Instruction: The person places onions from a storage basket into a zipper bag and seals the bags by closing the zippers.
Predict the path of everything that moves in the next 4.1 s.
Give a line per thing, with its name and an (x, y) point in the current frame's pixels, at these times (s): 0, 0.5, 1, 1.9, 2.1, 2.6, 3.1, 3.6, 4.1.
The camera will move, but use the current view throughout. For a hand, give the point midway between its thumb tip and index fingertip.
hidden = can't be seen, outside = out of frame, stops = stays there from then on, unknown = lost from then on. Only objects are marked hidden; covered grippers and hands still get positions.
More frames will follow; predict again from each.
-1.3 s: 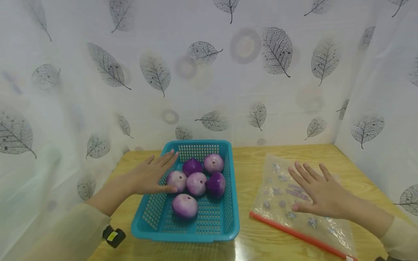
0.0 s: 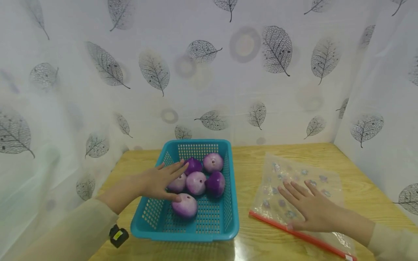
clear zipper bag with red zip: (300, 205) (300, 205) (300, 205) (300, 205) (300, 205) (300, 205) (300, 202) (300, 200) (299, 194)
right hand: (281, 206) (279, 212) (280, 217) (281, 224) (282, 224) (284, 227) (284, 226) (287, 222) (289, 212)

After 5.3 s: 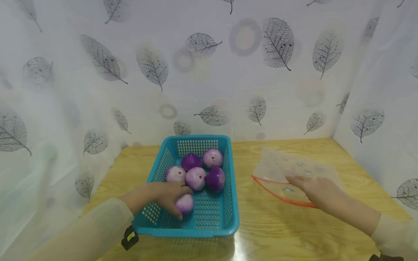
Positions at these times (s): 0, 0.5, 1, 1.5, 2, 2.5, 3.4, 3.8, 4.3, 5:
clear zipper bag with red zip: (297, 179) (292, 175) (289, 172) (289, 168) (289, 165) (288, 162) (288, 158) (290, 159) (298, 162) (303, 165)
pale purple onion: (184, 202) (181, 198) (183, 192) (188, 183) (199, 180) (213, 175) (239, 162) (254, 150) (275, 151) (282, 160)
left hand: (187, 206) (186, 200) (187, 197) (193, 186) (203, 184) (219, 179) (245, 170) (259, 155) (280, 155) (286, 164)
right hand: (296, 183) (297, 168) (294, 161) (298, 156) (300, 151) (297, 147) (298, 143) (298, 143) stops

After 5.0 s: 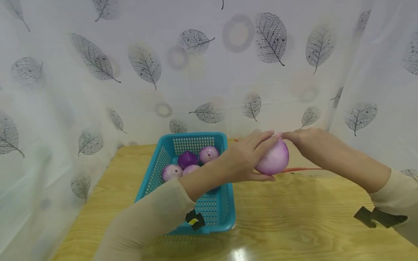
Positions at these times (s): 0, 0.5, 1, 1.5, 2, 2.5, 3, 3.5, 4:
clear zipper bag with red zip: (296, 160) (301, 163) (304, 165) (294, 163) (286, 162) stops
pale purple onion: (272, 156) (279, 160) (281, 163) (263, 163) stops
left hand: (279, 159) (286, 167) (288, 169) (288, 164) (272, 156) (253, 152) (240, 149) (230, 149) (225, 152)

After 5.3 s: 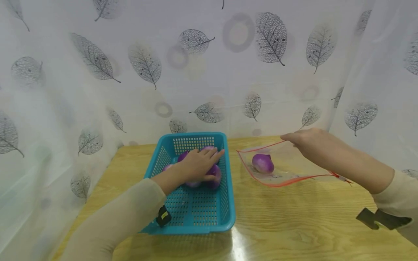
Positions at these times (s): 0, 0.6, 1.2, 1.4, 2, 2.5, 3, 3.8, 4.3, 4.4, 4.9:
dark purple onion: (213, 178) (213, 178) (213, 178) (213, 178) (214, 178) (213, 178) (213, 177) (213, 175) (210, 171) stops
left hand: (221, 165) (219, 174) (220, 176) (220, 177) (220, 177) (219, 179) (218, 178) (217, 176) (216, 172) stops

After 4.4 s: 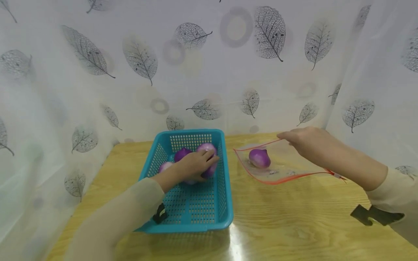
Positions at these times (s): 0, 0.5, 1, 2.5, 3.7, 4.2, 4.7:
clear zipper bag with red zip: (283, 161) (284, 161) (283, 161) (283, 161) (292, 163) (300, 164) (291, 165)
dark purple onion: (208, 169) (209, 167) (206, 163) (222, 163) (268, 164) (280, 166) (260, 164)
left hand: (213, 169) (213, 169) (212, 166) (231, 167) (279, 170) (287, 174) (280, 164)

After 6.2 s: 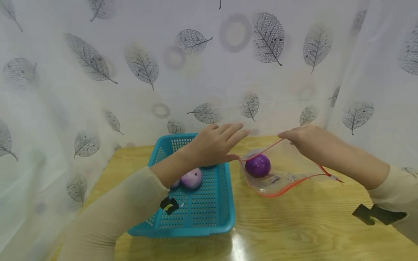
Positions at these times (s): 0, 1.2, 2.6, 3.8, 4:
left hand: (244, 147) (217, 145) (205, 165) (200, 187) (200, 187)

